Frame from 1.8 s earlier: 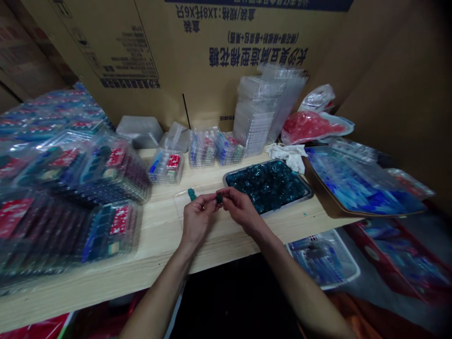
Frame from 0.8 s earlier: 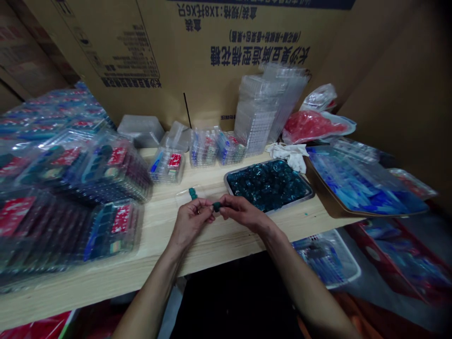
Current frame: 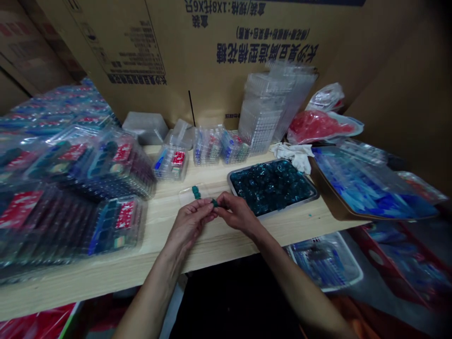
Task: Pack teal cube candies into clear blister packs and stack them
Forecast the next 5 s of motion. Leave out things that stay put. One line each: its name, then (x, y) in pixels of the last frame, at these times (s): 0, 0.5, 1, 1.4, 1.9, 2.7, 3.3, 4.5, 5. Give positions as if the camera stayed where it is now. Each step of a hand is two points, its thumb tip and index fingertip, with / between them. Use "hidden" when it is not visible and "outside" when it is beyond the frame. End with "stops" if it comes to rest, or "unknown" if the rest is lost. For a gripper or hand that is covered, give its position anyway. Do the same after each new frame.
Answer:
clear candy blister tray: (191, 199) (191, 199) (195, 204) (188, 199) (189, 198) (189, 198) (189, 198) (181, 218) (213, 247)
blister pack with red sachet and blue tube: (172, 162) (172, 162) (172, 162) (172, 162) (172, 162) (172, 162) (172, 162) (165, 162) (175, 189)
short stack of blister packs with red sachets: (172, 169) (172, 169) (172, 169) (172, 169) (172, 169) (172, 169) (172, 169) (168, 168) (179, 195)
teal cube candy: (214, 202) (201, 206) (199, 208) (199, 208) (199, 208) (199, 208) (199, 208) (176, 224) (212, 255)
teal cube candy: hidden hidden hidden hidden (220, 202) (209, 196) (194, 207) (192, 230) (219, 266)
left hand: (213, 204)/(211, 202) (199, 208)/(204, 206) (199, 214)/(202, 207) (192, 208)/(193, 200) (220, 198)/(219, 195) (205, 194)/(203, 190) (188, 212)/(193, 209) (174, 170)/(172, 163) (195, 199)/(177, 182)
right hand: (214, 209)/(218, 209) (251, 191)/(248, 186) (254, 185)/(251, 182) (258, 183)/(254, 180) (223, 202)/(220, 198) (215, 207)/(220, 210) (296, 178)/(295, 173) (200, 225)/(192, 210) (239, 268)/(219, 242)

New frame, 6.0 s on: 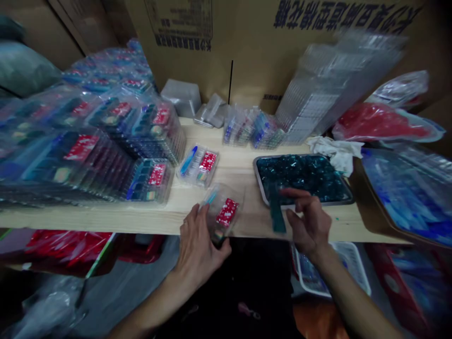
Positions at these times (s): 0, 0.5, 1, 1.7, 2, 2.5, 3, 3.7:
clear candy blister tray: (272, 209) (262, 192) (230, 216) (231, 208) (157, 188) (140, 176) (144, 172) (144, 172)
blister pack with red sachet and blue tube: (221, 212) (227, 209) (229, 219) (234, 209) (165, 187) (146, 179) (145, 174) (145, 174)
short stack of blister packs with red sachets: (198, 166) (198, 166) (198, 166) (198, 166) (198, 166) (198, 166) (198, 166) (194, 137)
teal cube candy: (277, 216) hidden hidden (227, 215) (153, 198) hidden hidden hidden
teal cube candy: (279, 226) hidden hidden (228, 224) (156, 209) hidden hidden hidden
left hand: (225, 234)/(208, 202) (216, 234)/(214, 216) (204, 224)/(209, 208) (215, 212)/(220, 197) (141, 199)/(144, 183) (155, 195)/(146, 181) (177, 190)/(162, 168) (206, 151)/(205, 135)
right hand: (288, 210)/(294, 215) (274, 191)/(272, 189) (218, 210)/(217, 205) (251, 213)/(246, 199) (187, 195)/(181, 175) (165, 190)/(156, 177) (240, 179)/(229, 171) (288, 161)/(282, 154)

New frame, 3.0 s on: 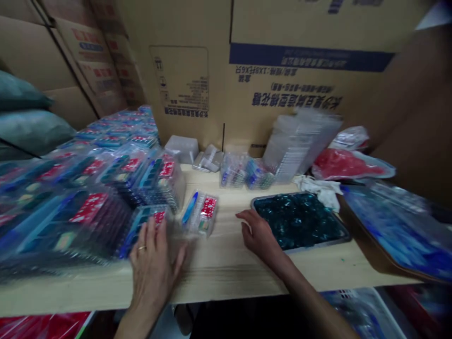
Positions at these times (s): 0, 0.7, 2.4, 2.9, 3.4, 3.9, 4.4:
short stack of blister packs with red sachets: (201, 213) (198, 184) stops
bunch of nested clear trays: hidden hidden (204, 158) (204, 159) (215, 129) (261, 208) (248, 227)
left hand: (183, 242)/(170, 219) (208, 195)/(207, 181) (215, 148)/(213, 150) (216, 147)/(212, 149) (216, 134)/(215, 139) (272, 222)/(268, 222) (258, 238)/(252, 234)
right hand: (245, 225)/(234, 217) (285, 203)/(279, 196) (258, 202)/(249, 196) (257, 203)/(248, 198) (262, 194)/(256, 185) (265, 212)/(261, 194) (258, 232)/(238, 220)

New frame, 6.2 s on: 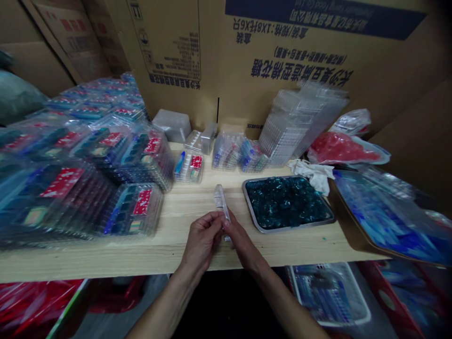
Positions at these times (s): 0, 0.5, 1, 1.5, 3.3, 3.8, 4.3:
bunch of nested clear trays: (222, 211) (266, 197) (228, 213) (226, 209) (259, 198) (241, 202) (245, 198)
empty clear blister tray: hidden hidden hidden hidden (185, 200) (200, 210) (200, 210)
left hand: (228, 217)/(227, 217) (213, 217)/(208, 216) (231, 222)/(230, 220) (230, 220)/(228, 219) (189, 216)/(187, 220) (245, 214)/(243, 210) (246, 212)/(241, 208)
right hand: (223, 220)/(218, 203) (260, 210)/(268, 189) (232, 223)/(229, 200) (231, 221)/(227, 198) (260, 204)/(258, 187) (242, 216)/(239, 194) (242, 214)/(237, 191)

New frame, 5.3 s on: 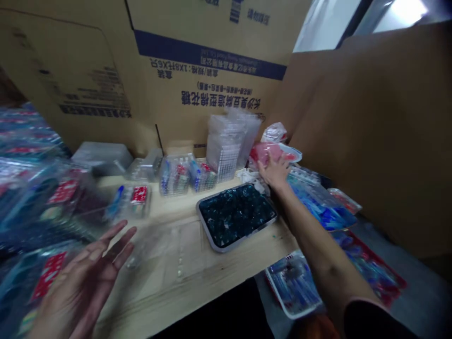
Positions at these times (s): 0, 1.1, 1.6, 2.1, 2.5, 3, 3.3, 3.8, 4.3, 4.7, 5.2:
bunch of nested clear trays: (268, 153) (261, 158) stops
empty clear blister tray: (184, 251) (184, 251) (184, 251) (191, 221) (196, 238) (181, 273) (186, 255) (191, 259) stops
empty clear blister tray: (143, 250) (144, 256) (126, 245) (127, 251) (128, 255) (140, 260) stops
teal cube candy: hidden hidden hidden hidden hidden hidden hidden hidden hidden (220, 206) (201, 227)
left hand: (115, 243)/(111, 243) (137, 292)/(145, 279) (104, 261)/(102, 253) unknown
right hand: (261, 162)/(272, 152) (282, 185)/(283, 175) (252, 222)/(240, 199) (206, 222)/(200, 217) (206, 225)/(210, 216) (205, 251)/(201, 231) (232, 226)/(229, 211) (240, 215)/(234, 209) (224, 221)/(223, 220) (231, 215)/(223, 205) (205, 232)/(202, 229)

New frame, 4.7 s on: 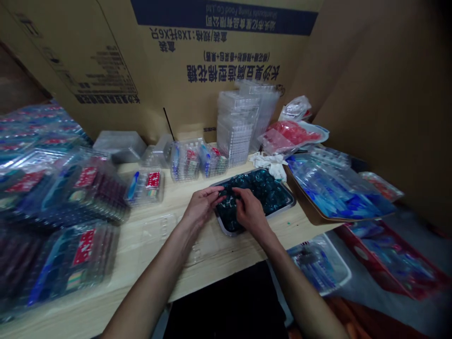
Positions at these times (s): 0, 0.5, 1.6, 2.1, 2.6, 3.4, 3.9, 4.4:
teal cube candy: (227, 192) (208, 213) (189, 217) (190, 220) (190, 220) (194, 220) (197, 219) hidden
left hand: (221, 192)/(223, 188) (209, 211)/(206, 211) (189, 217)/(193, 215) (190, 218)/(194, 218) (189, 220)/(192, 219) (203, 210)/(213, 205) (212, 193)/(214, 190) (205, 219)/(210, 210)
right hand: (239, 201)/(232, 191) (212, 217)/(210, 215) (234, 220)/(227, 208) (209, 249)/(199, 242) (209, 248)/(198, 239) (205, 242)/(196, 227) (213, 233)/(203, 221) (209, 218)/(206, 216)

